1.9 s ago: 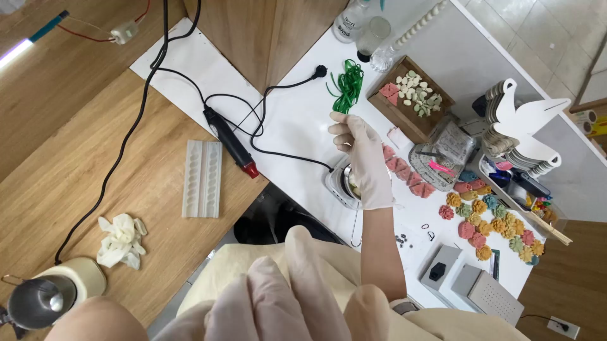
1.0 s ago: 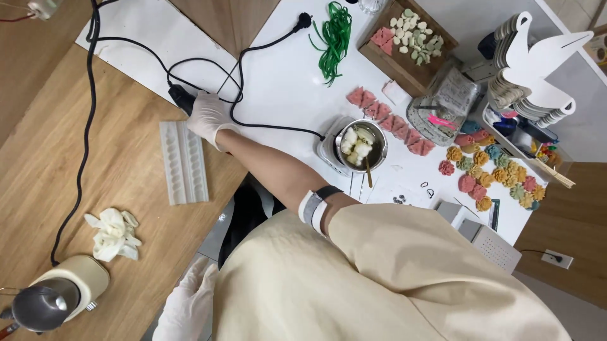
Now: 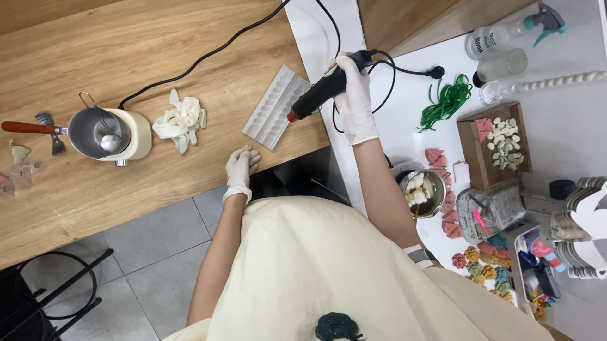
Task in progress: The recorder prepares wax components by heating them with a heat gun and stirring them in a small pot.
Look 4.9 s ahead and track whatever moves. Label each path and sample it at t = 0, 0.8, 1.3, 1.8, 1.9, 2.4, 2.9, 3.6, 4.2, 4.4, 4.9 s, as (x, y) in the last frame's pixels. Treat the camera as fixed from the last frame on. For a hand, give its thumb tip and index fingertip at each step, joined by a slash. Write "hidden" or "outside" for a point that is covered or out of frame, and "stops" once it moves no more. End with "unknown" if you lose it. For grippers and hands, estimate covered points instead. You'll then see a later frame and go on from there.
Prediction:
black heat gun with red nozzle: (327, 87) (297, 96) (291, 104) (291, 85) (284, 93) (294, 86) (295, 88) (284, 98) (280, 113) (293, 107) (290, 113)
left hand: (247, 151)/(249, 147) (252, 152)/(254, 149) (252, 150)/(255, 147) (235, 155)/(204, 142) (241, 157)/(208, 140) (250, 161)/(211, 141) stops
right hand: (340, 58)/(343, 55) (300, 82)/(310, 72) (292, 90)/(300, 81) (292, 78)/(298, 68) (287, 81)/(294, 71) (295, 75)/(305, 65) (294, 76)/(304, 65) (281, 90)/(290, 80) (278, 106)/(286, 98) (292, 99)/(301, 90) (289, 107)/(297, 97)

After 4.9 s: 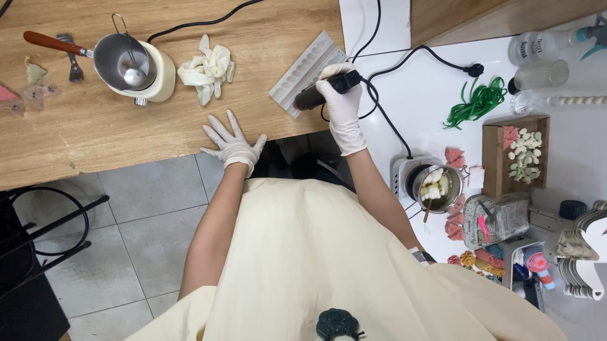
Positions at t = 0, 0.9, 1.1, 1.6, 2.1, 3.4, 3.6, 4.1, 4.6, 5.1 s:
black heat gun with red nozzle: (322, 92) (367, 60) (357, 64) (365, 48) (343, 47) (327, 54) (308, 74) (305, 77) (359, 22) (351, 20)
right hand: (318, 84)/(329, 75) (367, 47)/(383, 40) (358, 52)/(372, 44) (364, 35)/(378, 29) (343, 34)/(356, 27) (325, 43)/(338, 34) (303, 63)/(315, 55) (300, 69)/(311, 60) (360, 5)/outside (354, 3)/outside

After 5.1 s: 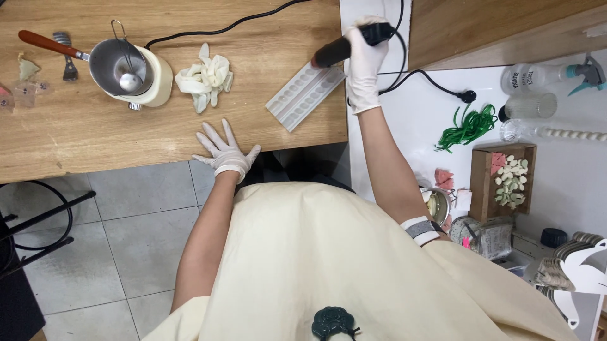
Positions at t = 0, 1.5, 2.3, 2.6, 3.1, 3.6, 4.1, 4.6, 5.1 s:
black heat gun with red nozzle: (346, 46) (400, 74) (397, 122) (367, 119) (345, 50) (331, 10) outside stops
translucent rectangular silicone mold: (304, 92) (304, 92) (324, 65) (321, 66) (265, 83) (273, 73) stops
left hand: (260, 147)/(224, 119) (264, 144)/(229, 117) (286, 71)/(278, 73) (288, 82)/(283, 84) (241, 99)/(239, 103) (242, 77)/(234, 68) outside outside outside
right hand: (349, 31)/(363, 23) (434, 58)/(418, 64) (441, 115)/(420, 122) (411, 109)/(388, 110) (378, 81)/(361, 76) (351, 44)/(341, 43) outside (391, 6)/(378, 12) (437, 73)/(423, 82)

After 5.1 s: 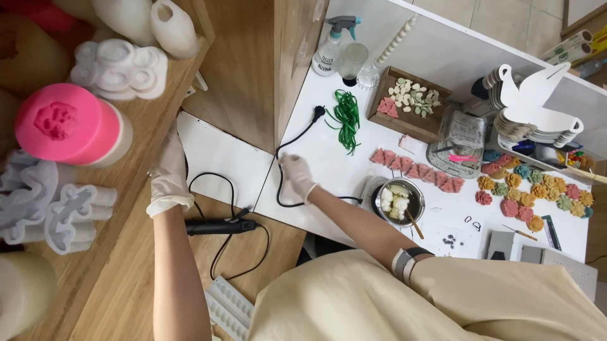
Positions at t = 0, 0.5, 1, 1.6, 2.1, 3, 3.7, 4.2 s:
round black hot plate plug with cord: (318, 113) (325, 116) (201, 117) (184, 106) (186, 112) (169, 138) hidden hidden
gold stirring spoon: (414, 224) (414, 224) (414, 224) (414, 224) (414, 224) (414, 224) (421, 207) (404, 212)
left hand: (172, 125)/(164, 114) (182, 134)/(181, 133) (156, 133)/(152, 123) (155, 134)/(151, 117) (163, 141)/(155, 130) (162, 203)/(136, 199) (398, 246)/(406, 249) (395, 248)/(404, 249)
right hand: (282, 153)/(283, 162) (329, 116)/(315, 121) (206, 131)/(208, 126) (183, 115)/(189, 115) (176, 117)/(188, 112) (331, 268)/(325, 253) (429, 206)/(427, 202) (428, 202)/(419, 206)

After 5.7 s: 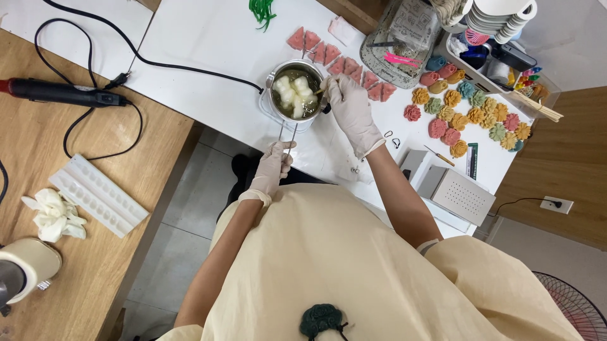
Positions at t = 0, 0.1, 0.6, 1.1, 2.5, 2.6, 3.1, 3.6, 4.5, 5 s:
gold stirring spoon: (317, 93) (317, 97) (317, 85) (313, 96) (309, 76) (316, 80) (320, 81) (317, 86) (306, 81) (312, 81)
right hand: (328, 82)/(324, 87) (330, 81)/(323, 89) (324, 79)/(322, 80) (329, 81)/(327, 85) (321, 63)/(319, 70) (325, 63)/(325, 68) (328, 67)/(325, 74) (326, 65)/(325, 73) (323, 71)/(317, 79) (325, 70)/(319, 77)

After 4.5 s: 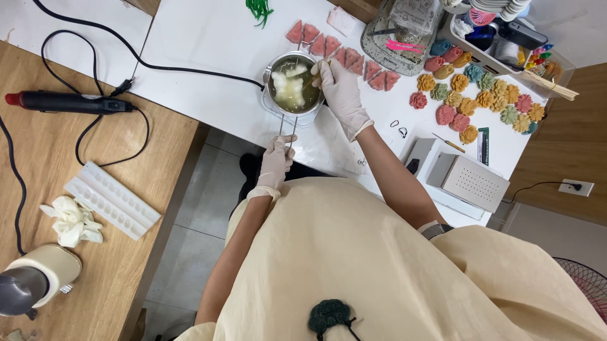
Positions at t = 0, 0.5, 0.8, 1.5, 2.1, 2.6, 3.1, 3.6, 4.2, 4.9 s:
gold stirring spoon: (307, 73) (314, 73) (320, 90) (317, 93) (311, 93) (317, 86) (309, 89) (321, 79) (311, 75) (313, 76)
right hand: (324, 62)/(319, 70) (327, 61)/(321, 68) (333, 78)/(330, 83) (336, 89)/(326, 89) (325, 86)/(319, 85) (328, 76)/(327, 81) (320, 74)/(319, 80) (331, 69)/(324, 76) (325, 59)/(317, 68) (322, 55)/(316, 67)

